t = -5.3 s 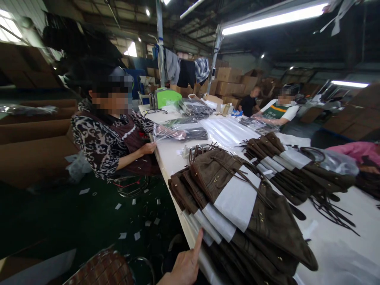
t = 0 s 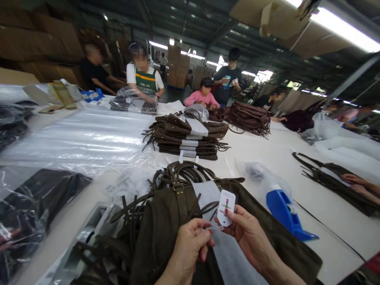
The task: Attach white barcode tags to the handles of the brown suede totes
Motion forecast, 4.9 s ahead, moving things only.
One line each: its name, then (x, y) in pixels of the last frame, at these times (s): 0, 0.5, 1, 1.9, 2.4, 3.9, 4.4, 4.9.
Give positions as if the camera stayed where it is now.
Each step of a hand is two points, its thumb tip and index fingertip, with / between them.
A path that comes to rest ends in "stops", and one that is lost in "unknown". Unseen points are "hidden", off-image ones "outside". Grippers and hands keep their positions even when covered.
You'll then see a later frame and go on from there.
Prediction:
white hang tag with red cross logo: (226, 208) (215, 219) (215, 225) (201, 215) hidden (194, 210) stops
left hand: (211, 229)/(212, 227) (190, 230)/(194, 220) (188, 222)/(190, 230) (170, 188)/(173, 189) (175, 187)/(178, 182) (160, 186)/(164, 187) (163, 189)/(165, 185) (167, 186)/(168, 188)
right hand: (228, 210)/(224, 209) (215, 221)/(212, 218) (217, 229)/(213, 227) (188, 194)/(192, 204) (182, 184)/(183, 190) (172, 184)/(170, 187) stops

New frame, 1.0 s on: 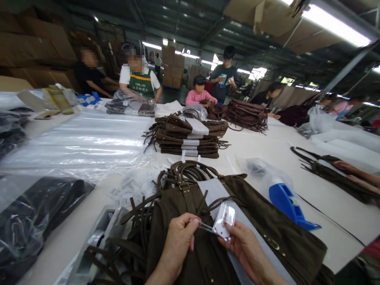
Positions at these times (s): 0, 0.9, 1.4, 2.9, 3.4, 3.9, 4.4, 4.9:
white hang tag with red cross logo: (224, 220) (210, 212) hidden (202, 207) (202, 207) (202, 208) (200, 206) (196, 197)
left hand: (198, 218)/(201, 226) (176, 187)/(179, 188) (181, 186)/(184, 181) (166, 186)/(170, 186) (169, 189)/(171, 185) (173, 185)/(174, 187) stops
right hand: (226, 223)/(222, 222) (196, 191)/(200, 201) (188, 182)/(189, 189) (177, 183)/(175, 186) (178, 183)/(176, 186) (178, 184)/(176, 186) (183, 181)/(181, 182) (193, 198)/(193, 192)

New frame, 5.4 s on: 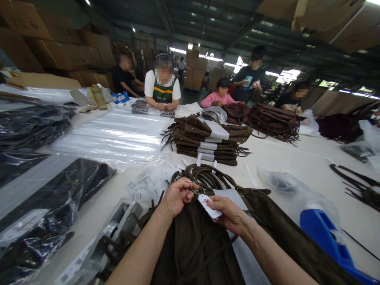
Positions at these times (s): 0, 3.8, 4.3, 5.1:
white hang tag with red cross logo: (210, 206) (199, 231) stops
white barcode tag: hidden (146, 166) (155, 165) (162, 147)
left hand: (190, 186)/(190, 184) (142, 172)/(142, 176) (148, 174)/(150, 175) (157, 188)/(160, 187)
right hand: (207, 202)/(206, 203) (175, 194)/(173, 187) (153, 179)/(152, 182) (166, 146)/(166, 149)

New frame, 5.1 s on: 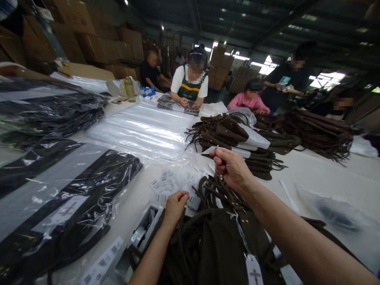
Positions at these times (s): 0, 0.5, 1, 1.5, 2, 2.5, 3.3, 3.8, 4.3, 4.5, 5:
white hang tag with red cross logo: (254, 272) outside (253, 283) (249, 281) (246, 280) (245, 279) (238, 244) (231, 230) (210, 183) (207, 186) hidden
white barcode tag: (209, 151) (254, 187) (304, 231) hidden hidden hidden hidden hidden hidden hidden hidden
left hand: (186, 194)/(189, 193) (241, 217)/(244, 223) (257, 242)/(255, 250) (241, 213)/(233, 212) (237, 216)/(239, 219) (245, 221)/(241, 213) (243, 205)/(238, 203) (257, 250)/(239, 220) (218, 183)/(213, 188) (213, 183)/(202, 181) (233, 211)/(234, 211)
right hand: (215, 150)/(213, 154) (271, 187)/(262, 191) (292, 283)/(276, 258) (276, 228)/(267, 227) (280, 234)/(270, 232) (284, 238)/(273, 237) (287, 240)/(277, 240) (283, 242)/(274, 242) (279, 235)/(271, 233) (277, 223)/(270, 223) (267, 210)/(263, 214)

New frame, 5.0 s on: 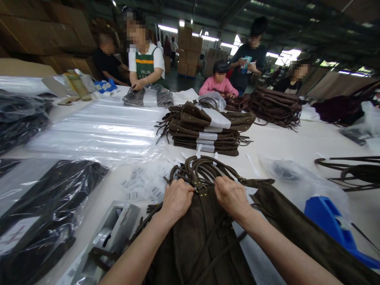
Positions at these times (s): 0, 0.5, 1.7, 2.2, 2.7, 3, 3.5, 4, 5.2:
white barcode tag: hidden hidden (223, 214) (214, 230) (215, 224) (218, 223) (222, 220) (223, 222) (223, 224)
left hand: (192, 191)/(195, 192) (195, 193)/(199, 191) (205, 201)/(203, 201) (204, 199)/(203, 199) (205, 200)/(206, 205) (203, 200)/(206, 203) (202, 196)/(204, 199) (206, 198)/(209, 200) (206, 201)/(208, 209)
right hand: (219, 183)/(218, 187) (207, 188)/(206, 192) (220, 224)/(207, 210) (208, 205)/(206, 211) (213, 201)/(209, 194) (212, 204)/(206, 200) (217, 200)/(214, 198) (217, 195)/(213, 194) (212, 196)/(209, 202)

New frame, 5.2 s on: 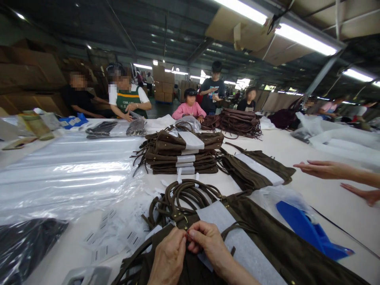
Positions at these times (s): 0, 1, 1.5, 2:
white barcode tag: (205, 260) (195, 244) (191, 237) (195, 254)
left hand: (185, 237)/(189, 245) (183, 238)/(187, 244) (172, 254)/(178, 241) (174, 226)/(179, 227)
right hand: (188, 230)/(189, 237) (189, 238)/(184, 240) (202, 250)/(196, 241) (211, 271)/(205, 271)

